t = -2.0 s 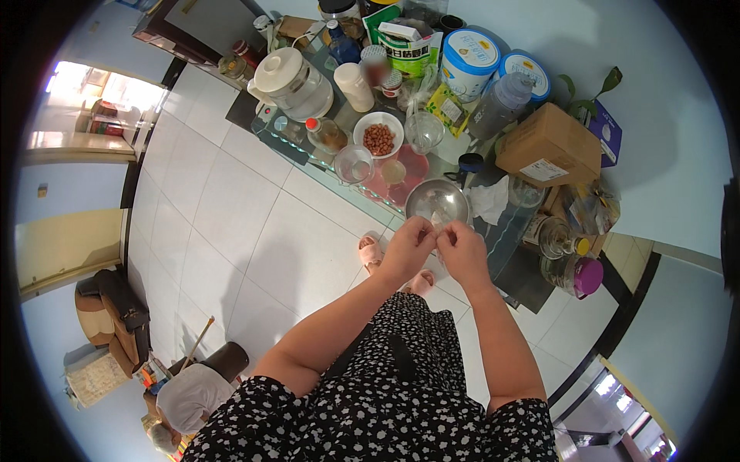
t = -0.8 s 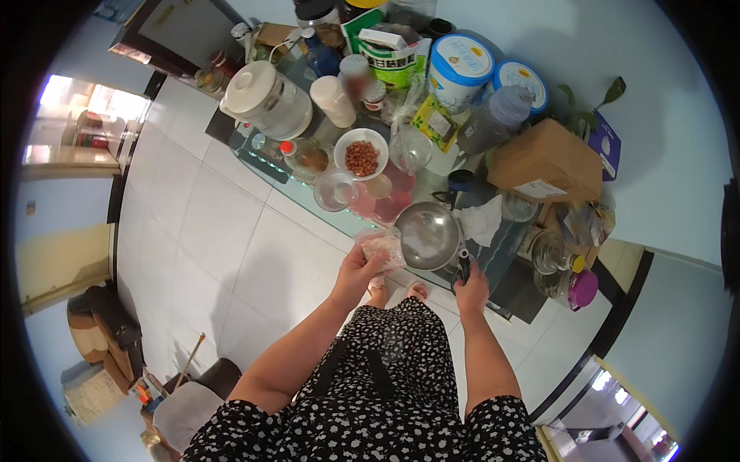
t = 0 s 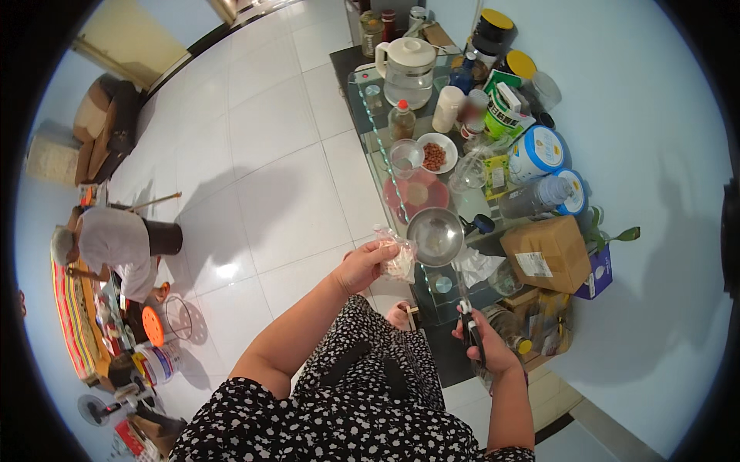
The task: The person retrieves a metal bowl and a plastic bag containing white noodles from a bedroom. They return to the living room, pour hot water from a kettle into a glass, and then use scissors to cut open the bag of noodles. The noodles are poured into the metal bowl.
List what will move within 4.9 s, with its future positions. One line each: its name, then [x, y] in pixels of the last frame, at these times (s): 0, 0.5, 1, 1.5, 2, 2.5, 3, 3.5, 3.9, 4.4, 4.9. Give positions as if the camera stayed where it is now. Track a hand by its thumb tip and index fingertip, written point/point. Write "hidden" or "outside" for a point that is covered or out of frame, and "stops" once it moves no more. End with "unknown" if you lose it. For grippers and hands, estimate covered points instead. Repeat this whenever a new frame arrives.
clear plastic noodle bag: [395, 256] [385, 274] [394, 271] [428, 278] [447, 292] [444, 292] [443, 295] [444, 287] [439, 283] stops
black-handled scissors: [466, 314] [431, 294] [435, 286] [462, 292] [471, 301] [470, 301] [474, 302] [476, 296] [473, 294] [473, 291] [469, 286]
left hand: [394, 246]/[408, 247] [386, 267]/[393, 268] [394, 262]/[399, 265] [430, 271]/[436, 271] [449, 287]/[456, 284] [449, 289]/[456, 285] [451, 292]/[458, 287] [447, 274]/[454, 278] [440, 264]/[448, 270] [435, 261]/[443, 263] [443, 267]/[449, 271]
right hand: [459, 347]/[461, 310] [432, 336]/[431, 285] [436, 323]/[440, 282] [456, 325]/[467, 286] [463, 333]/[479, 276] [463, 335]/[474, 277] [469, 341]/[481, 274] [472, 338]/[480, 270] [471, 337]/[475, 273] [466, 329]/[472, 274] [464, 324]/[473, 263]

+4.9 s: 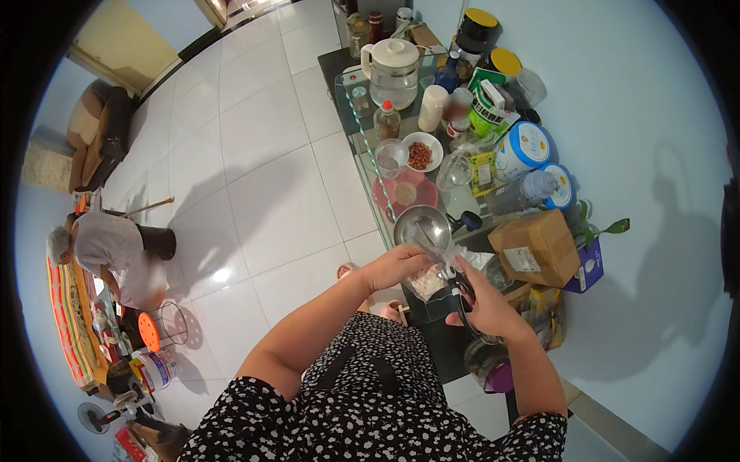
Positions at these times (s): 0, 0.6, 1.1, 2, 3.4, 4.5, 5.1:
clear plastic noodle bag: [425, 277] [412, 251] [405, 262] [407, 267] [417, 248] [415, 271] [451, 281]
black-handled scissors: [456, 281] [464, 292] [440, 288] [473, 274] stops
left hand: [429, 262]/[435, 266] [402, 243]/[412, 246] [397, 246]/[408, 248] [418, 253]/[415, 262] [409, 229]/[413, 236] [409, 264]/[407, 264] [448, 269]/[447, 263]
right hand: [451, 319]/[459, 257] [453, 316]/[472, 293] [440, 301]/[450, 282] [439, 240]/[438, 236] [425, 253]/[419, 253] [424, 274]/[423, 266] [459, 277]/[458, 272]

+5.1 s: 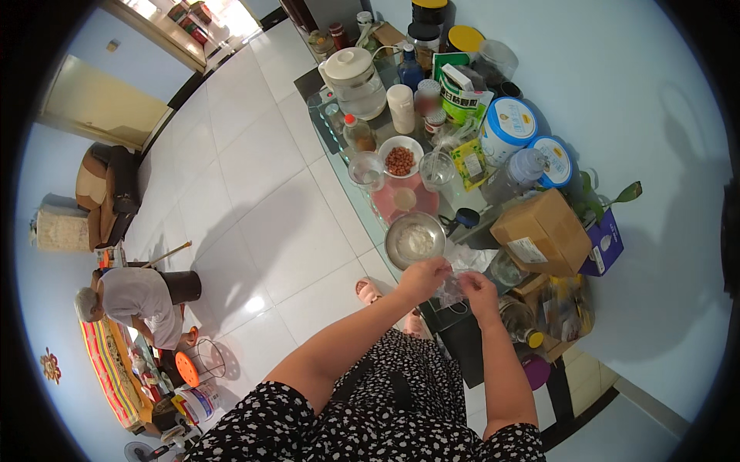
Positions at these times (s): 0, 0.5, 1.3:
clear plastic noodle bag: [451, 286] [461, 250] [461, 248]
black-handled scissors: [456, 305] [456, 305] [453, 285]
left hand: [447, 275]/[445, 269] [432, 266]/[432, 255] [394, 263]/[396, 263]
right hand: [462, 280]/[461, 274] [475, 256]/[478, 249] [457, 303]/[462, 287]

